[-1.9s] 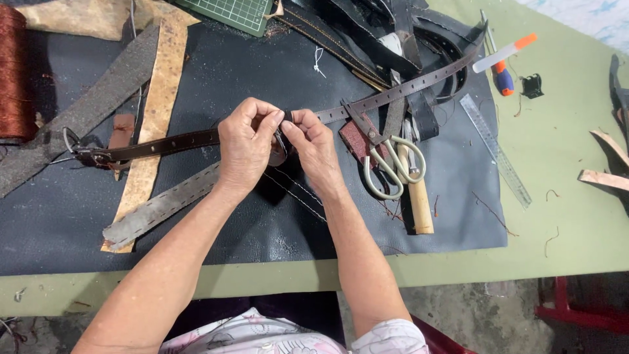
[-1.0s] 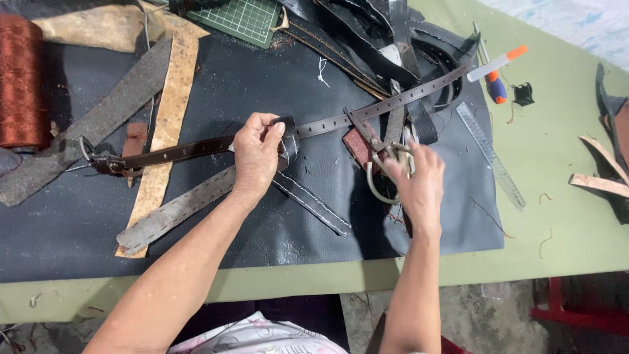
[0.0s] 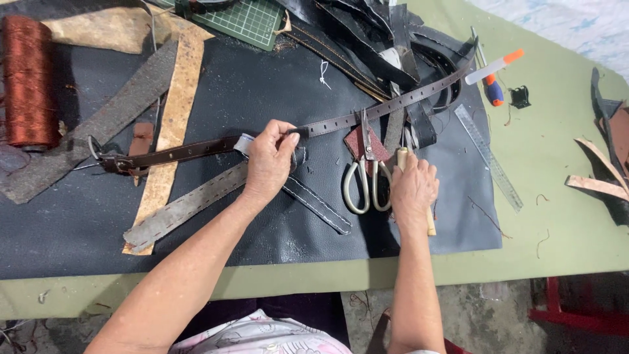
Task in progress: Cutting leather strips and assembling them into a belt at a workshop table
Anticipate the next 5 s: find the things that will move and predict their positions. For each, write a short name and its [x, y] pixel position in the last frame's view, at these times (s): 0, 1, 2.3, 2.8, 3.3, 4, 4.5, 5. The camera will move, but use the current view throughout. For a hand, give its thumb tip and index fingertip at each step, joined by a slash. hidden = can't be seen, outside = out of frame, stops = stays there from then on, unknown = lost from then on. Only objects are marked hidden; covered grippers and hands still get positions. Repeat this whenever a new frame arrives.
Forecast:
black leather strap with white stitching: [299, 191] [289, 191] [310, 206] [306, 203] [302, 200] [306, 200] [303, 185] [305, 187]
awl with small wooden handle: [402, 157] [380, 184] [345, 201] [332, 148] [328, 142] [332, 142] [327, 140] [341, 135]
left hand: [295, 136]/[296, 132] [286, 123]/[288, 121] [319, 171]/[319, 157] [322, 165]/[319, 154] [314, 154]/[315, 147] [315, 155]/[313, 147] [298, 134]/[297, 125] [300, 142]/[299, 136]
right hand: [397, 169]/[408, 158] [388, 193]/[395, 176] [345, 203]/[345, 188] [322, 153]/[328, 149] [315, 148]/[323, 151] [315, 147]/[323, 149] [336, 136]/[326, 135] [354, 131]/[364, 121]

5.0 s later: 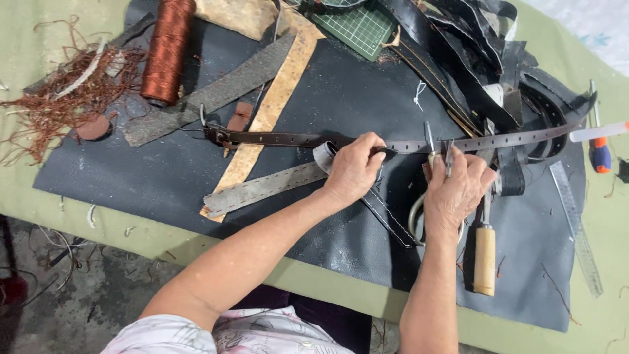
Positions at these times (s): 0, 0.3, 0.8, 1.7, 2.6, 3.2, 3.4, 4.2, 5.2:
black leather strap with white stitching: [374, 201] [373, 199] [373, 201] [386, 208] [370, 199] [366, 196] [369, 192] [409, 182] [356, 187]
awl with small wooden handle: [433, 159] [428, 159] [413, 154] [413, 154] [454, 156] [470, 156] [527, 187] [500, 197] [500, 197]
brown leather belt with metal buckle: [403, 147] [403, 147] [403, 147] [379, 139] [394, 140] stops
left hand: [382, 155]/[384, 149] [379, 150]/[379, 145] [381, 150]/[381, 144] [386, 158]/[386, 151] [381, 147]/[378, 140] [381, 145]/[384, 138] [377, 128]/[378, 123] [416, 71]/[404, 66] [334, 174]/[336, 168]
right hand: [438, 159]/[452, 150] [422, 160]/[436, 149] [404, 141]/[418, 126] [233, 151]/[242, 157] [411, 142]/[418, 122] [462, 167]/[468, 162] [518, 193]/[534, 186] [434, 220]/[404, 157] [360, 167]/[355, 151]

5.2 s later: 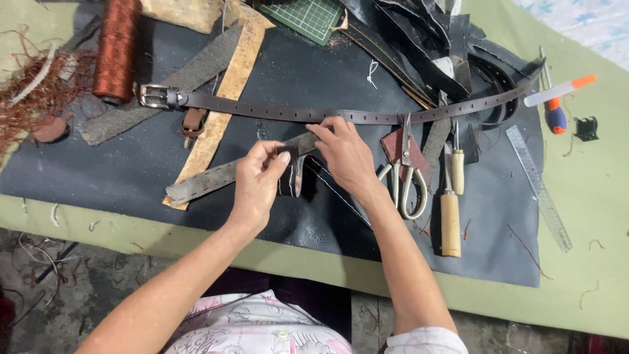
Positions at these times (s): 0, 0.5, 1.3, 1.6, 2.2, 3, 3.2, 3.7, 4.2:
black leather strap with white stitching: [316, 169] [334, 189] [316, 180] [339, 170] [325, 205] [337, 217] stops
short black leather strip with grey backing: [231, 173] [316, 14] [379, 90] [379, 90] [379, 90] [387, 77] [391, 80] [390, 78] [354, 98]
left hand: [288, 156]/[290, 151] [304, 177]/[304, 174] [286, 103]/[282, 89] [284, 83]/[282, 72] [311, 133]/[311, 122] [365, 139]/[355, 111] [364, 139]/[362, 114] [365, 120]/[360, 115] [369, 161]/[369, 141]
right hand: [317, 149]/[310, 133] [422, 32]/[419, 28] [332, 204]/[341, 183] [363, 233]/[369, 234] [409, 196]/[421, 183] [432, 229]/[459, 211] [435, 231]/[459, 210] [430, 211]/[443, 194] [397, 206]/[418, 165]

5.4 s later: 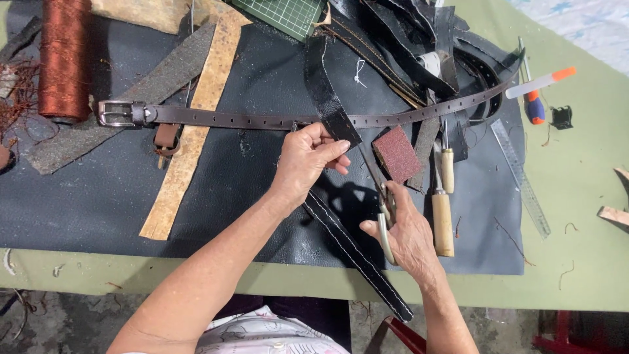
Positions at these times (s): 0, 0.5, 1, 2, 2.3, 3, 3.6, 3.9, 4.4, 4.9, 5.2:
short black leather strip with grey backing: [322, 90] [332, 95] [332, 97] [329, 99] [320, 93] [315, 87] [320, 91] [324, 91] [345, 106] [335, 104] [329, 110]
large metal scissors: [379, 195] [377, 196] [375, 196] [375, 198] [379, 193] [389, 171] [394, 191] [386, 180] [391, 193] stops
left hand: [348, 144]/[343, 143] [353, 156]/[349, 159] [353, 156]/[349, 160] [352, 158]/[350, 162] [349, 148]/[347, 151] [343, 140]/[340, 144] [346, 139]/[339, 149] [349, 144]/[342, 152] [365, 152]/[362, 153] [364, 154]/[360, 153] [368, 159]/[362, 155]
right hand: [361, 223]/[386, 186] [355, 221]/[379, 181] [353, 222]/[377, 182] [352, 224]/[376, 180] [357, 223]/[382, 180] [371, 185]/[400, 163] [371, 212]/[396, 175] [378, 197]/[398, 169] [385, 160]/[405, 152] [368, 165]/[388, 144] [369, 165]/[382, 150]

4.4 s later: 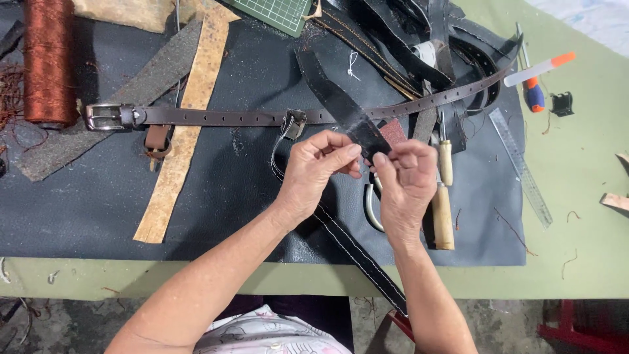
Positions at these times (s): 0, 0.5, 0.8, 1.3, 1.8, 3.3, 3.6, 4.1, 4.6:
short black leather strip with grey backing: [336, 100] [326, 98] [320, 106] [375, 130] [389, 138] [325, 176] [327, 167] [330, 162] [332, 165]
left hand: [359, 147]/[356, 148] [358, 149]/[354, 148] [362, 154]/[356, 151] [398, 188]/[386, 164] [401, 165]/[388, 150] [356, 165]/[357, 164] [352, 163]/[350, 156] [351, 157]/[351, 157] [361, 167]/[360, 161]
right hand: [380, 155]/[399, 145] [363, 160]/[382, 138] [364, 160]/[376, 144] [432, 140]/[435, 137] [423, 129]/[421, 124] [378, 129]/[378, 132] [361, 140]/[363, 141] [357, 140]/[356, 136] [367, 140]/[363, 141]

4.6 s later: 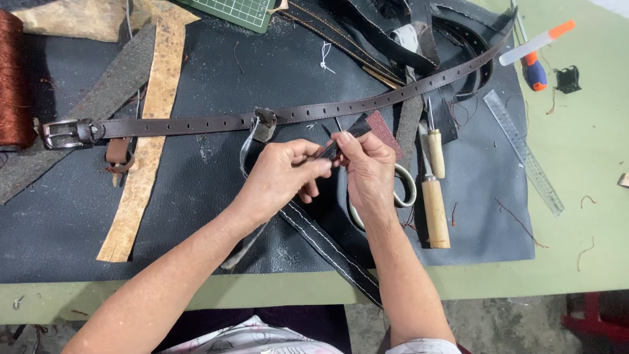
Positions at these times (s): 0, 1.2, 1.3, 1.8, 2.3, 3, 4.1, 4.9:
short black leather strip with grey backing: [305, 165] [332, 164] [333, 162] [341, 144] [354, 144] [341, 160] [309, 193] [350, 195]
left hand: [332, 165]/[332, 160] [324, 180]/[332, 185] [324, 178]/[331, 185] [325, 166]/[334, 165] [332, 169]/[328, 174] [332, 173]/[334, 184] [332, 161]/[338, 169] [250, 111]/[230, 115]
right hand: [342, 136]/[339, 137] [392, 112]/[384, 118] [397, 112]/[389, 117] [346, 128]/[346, 133] [369, 119]/[367, 127] [385, 115]/[376, 119] [358, 125]/[352, 129] [381, 115]/[365, 122]

